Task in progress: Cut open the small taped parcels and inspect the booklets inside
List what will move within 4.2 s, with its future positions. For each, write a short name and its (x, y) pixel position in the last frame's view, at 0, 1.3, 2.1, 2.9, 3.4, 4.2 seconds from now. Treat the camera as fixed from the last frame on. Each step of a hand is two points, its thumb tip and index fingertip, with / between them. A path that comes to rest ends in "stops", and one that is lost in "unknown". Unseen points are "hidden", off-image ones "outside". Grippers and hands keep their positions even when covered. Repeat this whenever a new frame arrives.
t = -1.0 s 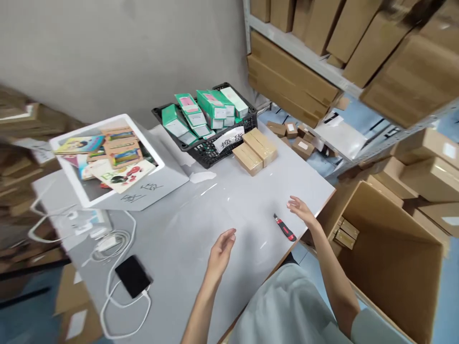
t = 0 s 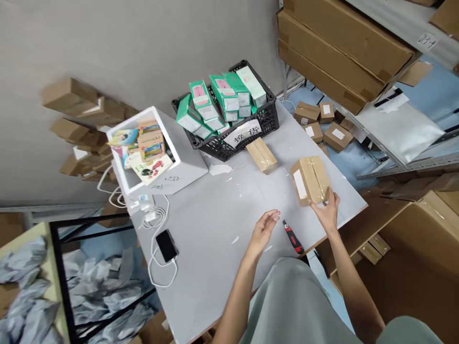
small taped cardboard parcel with white label: (311, 181) (230, 279) (229, 267) (222, 288) (234, 271) (232, 272)
left hand: (280, 218)/(280, 212) (232, 295)/(223, 272) (219, 278)/(222, 267) (211, 291)/(216, 276) (229, 287)/(227, 273) (220, 284)/(225, 274)
right hand: (309, 200)/(328, 186) (248, 282)/(256, 256) (256, 255)/(260, 246) (242, 267)/(252, 255) (258, 267)/(258, 257) (260, 259)/(262, 252)

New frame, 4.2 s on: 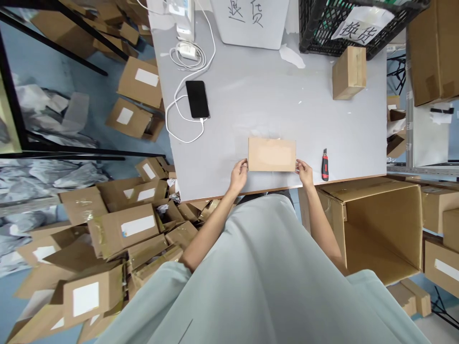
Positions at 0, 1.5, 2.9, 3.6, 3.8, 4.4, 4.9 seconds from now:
small taped cardboard parcel with white label: (272, 155) (300, 154) (276, 149) (269, 157) (258, 159) (273, 162) (282, 162)
left hand: (248, 163)/(250, 160) (283, 159)/(283, 151) (250, 144)/(253, 140) (248, 153)/(251, 147) (235, 151)/(239, 147) (249, 163)/(251, 152) (263, 147)/(266, 141)
right hand: (296, 161)/(291, 161) (320, 160)/(310, 160) (306, 150)/(291, 151) (297, 158)/(293, 162) (289, 157)/(284, 163) (297, 163)/(297, 159) (323, 155)/(319, 155)

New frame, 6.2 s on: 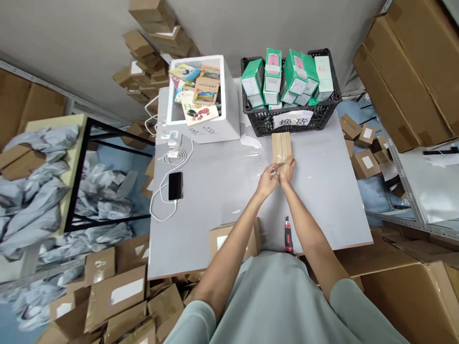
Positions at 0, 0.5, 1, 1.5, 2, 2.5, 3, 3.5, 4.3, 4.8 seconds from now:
small taped cardboard parcel with white label: (234, 241) (234, 241) (238, 242) (232, 240) (229, 245) (226, 248) (222, 247) (222, 248) (228, 244) (229, 247)
red and black utility knife: (288, 236) (289, 235) (268, 242) (243, 261) (231, 264) (217, 267) (206, 260) (205, 258) (211, 261) (259, 255)
left hand: (277, 173)/(277, 163) (209, 229)/(203, 220) (213, 237)/(222, 231) (202, 251)/(209, 233) (210, 261)/(210, 238) (210, 260)/(214, 235) (207, 265)/(216, 236) (208, 264)/(216, 236) (211, 261)/(217, 235) (211, 260)/(217, 235)
right hand: (275, 160)/(293, 153) (286, 226)/(303, 215) (274, 225)/(276, 230) (256, 240)/(261, 241) unknown

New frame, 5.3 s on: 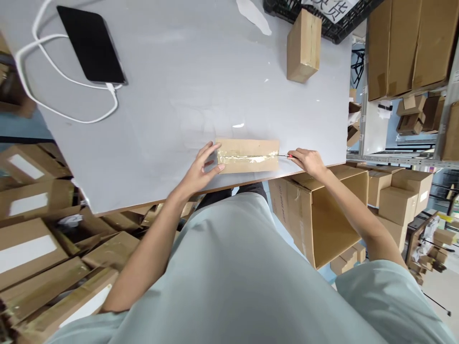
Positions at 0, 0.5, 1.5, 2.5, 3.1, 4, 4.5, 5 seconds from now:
small taped cardboard parcel with white label: (247, 156) (231, 157) (265, 155) (264, 154) (267, 157) (268, 158) (270, 160) (276, 157)
red and black utility knife: (296, 157) (269, 169) (271, 179) (258, 174) (266, 180) (260, 179) (262, 188) (302, 172)
left hand: (225, 166)/(220, 144) (195, 166)/(187, 145) (244, 160)/(243, 156) (244, 159)/(245, 153) (244, 161)/(248, 157) (249, 157)/(249, 155) (250, 159)/(251, 156) (284, 170)/(282, 153)
right hand: (288, 157)/(288, 156) (271, 158)/(268, 161) (270, 179)/(266, 173) (262, 181)/(261, 171) (267, 184)/(269, 181) (261, 182)/(258, 173) (268, 196)/(266, 185) (301, 175)/(301, 163)

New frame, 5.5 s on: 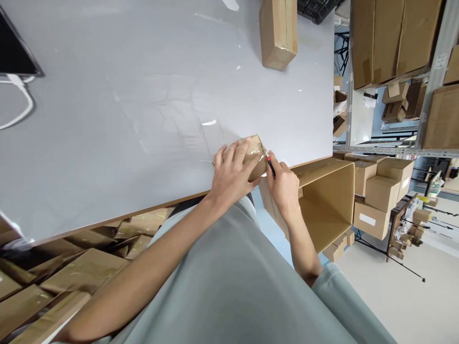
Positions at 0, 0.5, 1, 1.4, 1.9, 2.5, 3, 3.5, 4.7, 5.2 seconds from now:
small taped cardboard parcel with white label: (250, 158) (251, 158) (250, 158) (254, 159) (240, 165) (227, 166) (228, 162) (229, 161) (208, 168) (234, 164)
red and black utility knife: (270, 164) (269, 166) (268, 165) (275, 169) (292, 169) (265, 165) (229, 169) (220, 166) (262, 170) (266, 159)
left hand: (260, 176)/(264, 156) (263, 175)/(263, 157) (262, 173)/(264, 156) (264, 175)/(265, 157) (244, 185)/(243, 152) (200, 184)/(186, 149) (215, 185)/(194, 144) (214, 181)/(199, 146) (175, 184)/(156, 149) (200, 164)/(200, 152)
right hand: (269, 166)/(270, 151) (271, 172)/(271, 159) (268, 170)/(269, 154) (276, 176)/(276, 162) (286, 171)/(284, 166) (256, 158)/(258, 166) (228, 171)/(230, 170) (216, 170)/(224, 167) (253, 161)/(257, 170) (254, 163)/(260, 164)

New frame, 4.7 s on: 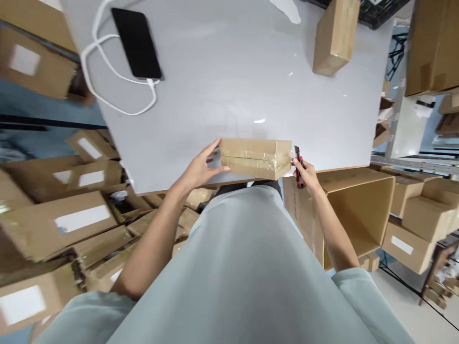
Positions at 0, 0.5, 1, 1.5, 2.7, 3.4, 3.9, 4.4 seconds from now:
small taped cardboard parcel with white label: (255, 159) (277, 158) (278, 159) (277, 159) (278, 159) (278, 157) (280, 159) (283, 160)
red and black utility knife: (299, 167) (306, 157) (284, 174) (269, 175) (269, 184) (266, 176) (267, 181) (269, 179)
left hand: (231, 167)/(220, 138) (251, 154)/(252, 144) (257, 152)/(256, 150) (257, 151)/(258, 150) (256, 154)/(258, 152) (255, 152)/(258, 150) (257, 154)/(260, 153) (259, 152)/(264, 151)
right hand: (293, 157)/(294, 166) (296, 159)/(299, 161) (283, 178)/(281, 170) (270, 180)/(266, 173) (274, 195)/(273, 186) (268, 182)/(268, 173) (273, 190)/(272, 181) (274, 190)/(273, 181)

